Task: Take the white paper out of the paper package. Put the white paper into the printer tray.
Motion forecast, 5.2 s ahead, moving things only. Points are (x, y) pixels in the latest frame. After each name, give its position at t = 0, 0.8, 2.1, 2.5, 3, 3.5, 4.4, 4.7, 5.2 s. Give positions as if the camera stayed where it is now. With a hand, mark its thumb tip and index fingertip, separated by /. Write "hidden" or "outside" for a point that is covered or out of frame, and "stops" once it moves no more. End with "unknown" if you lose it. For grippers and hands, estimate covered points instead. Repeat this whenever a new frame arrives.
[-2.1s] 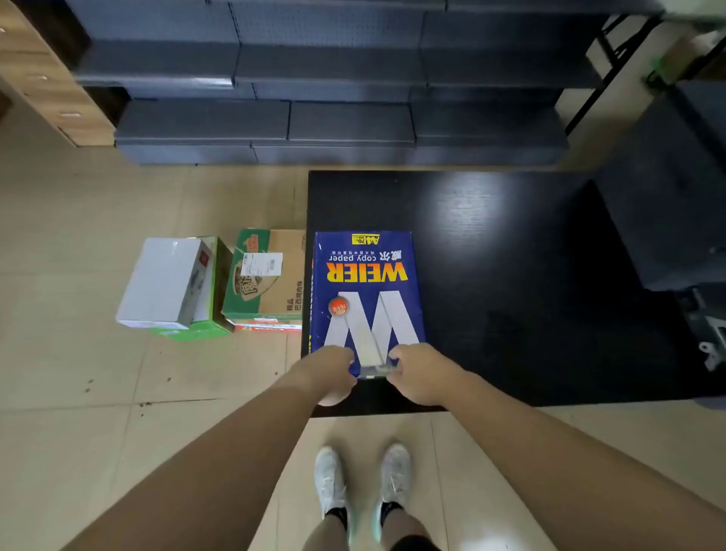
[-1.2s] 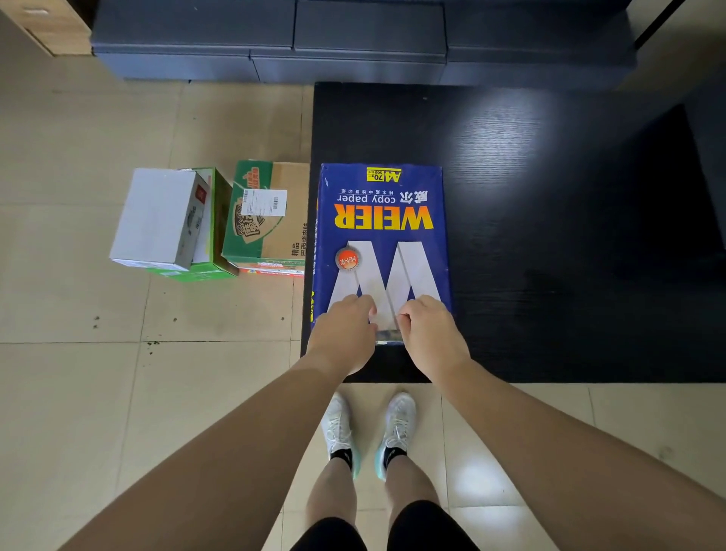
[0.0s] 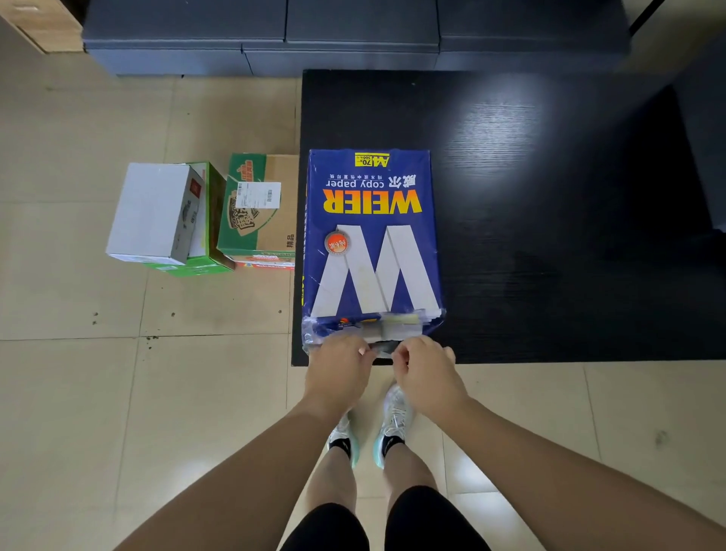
stack of white paper: hidden hidden (396, 318) (392, 337) (378, 342) (380, 350) (380, 441) (404, 510) outside
left hand: (372, 347)/(366, 360) (380, 338)/(367, 328) (367, 300)/(367, 299) (361, 319)/(358, 302) (315, 341)/(295, 347) (334, 354)/(330, 375) (340, 483)/(340, 464) outside/(344, 533) outside
right hand: (399, 349)/(397, 357) (450, 321)/(447, 315) (436, 316)/(433, 325) (444, 359)/(440, 368) (431, 338)/(428, 342) (424, 344)/(424, 354) (437, 474)/(431, 468) outside outside

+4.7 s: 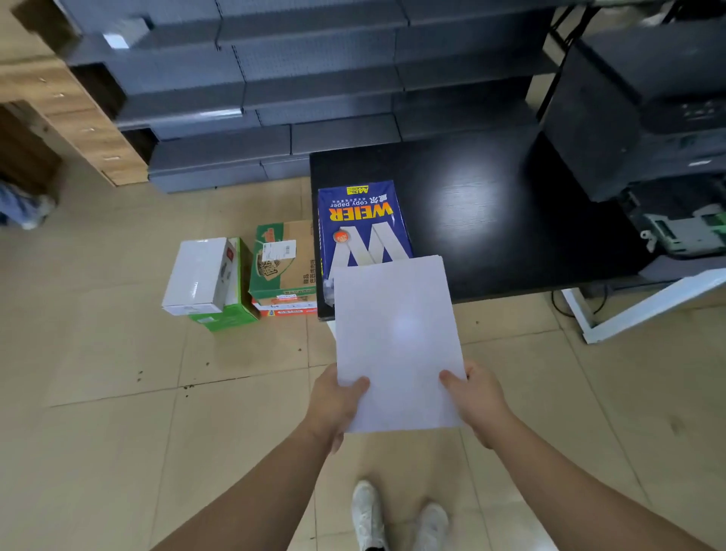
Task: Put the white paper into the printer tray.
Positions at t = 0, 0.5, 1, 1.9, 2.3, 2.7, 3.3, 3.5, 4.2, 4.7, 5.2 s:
stack of white paper: (397, 343) (616, 305) outside outside outside outside outside outside (719, 212) (696, 214) (691, 216)
left hand: (365, 382)/(363, 370) (538, 333)/(544, 315) outside outside outside outside outside outside (706, 216)/(684, 208) (672, 214)/(656, 209) (669, 215)/(643, 210)
right hand: (447, 372)/(441, 371) (666, 378)/(652, 382) outside outside outside outside outside outside outside outside (721, 215)/(723, 222)

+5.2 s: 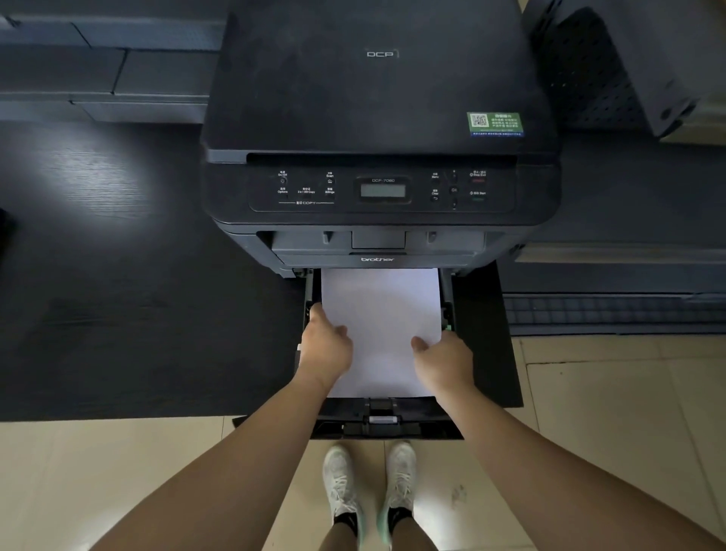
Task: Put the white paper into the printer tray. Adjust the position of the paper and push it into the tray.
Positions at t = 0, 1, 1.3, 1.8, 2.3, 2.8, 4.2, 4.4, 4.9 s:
stack of white paper: (380, 331) (380, 332) (379, 331) (380, 331) (380, 331) (380, 330) (380, 332) (380, 332) (380, 298)
black printer paper tray: (380, 358) (380, 358) (380, 358) (380, 358) (380, 358) (380, 358) (380, 358) (379, 351) (379, 317)
left hand: (337, 329)/(321, 307) (308, 353)/(305, 335) (309, 352)/(305, 341) (307, 356)/(310, 348) (305, 356)/(309, 350) (303, 365)/(308, 378) (294, 461)/(239, 396) (291, 443)/(248, 402) (298, 362)/(251, 331)
right hand: (419, 337)/(431, 343) (451, 351)/(458, 347) (447, 354)/(452, 355) (447, 358)/(450, 356) (447, 357)/(449, 356) (443, 359)/(452, 359) (473, 463)/(506, 406) (469, 444)/(495, 405) (466, 364)/(481, 345)

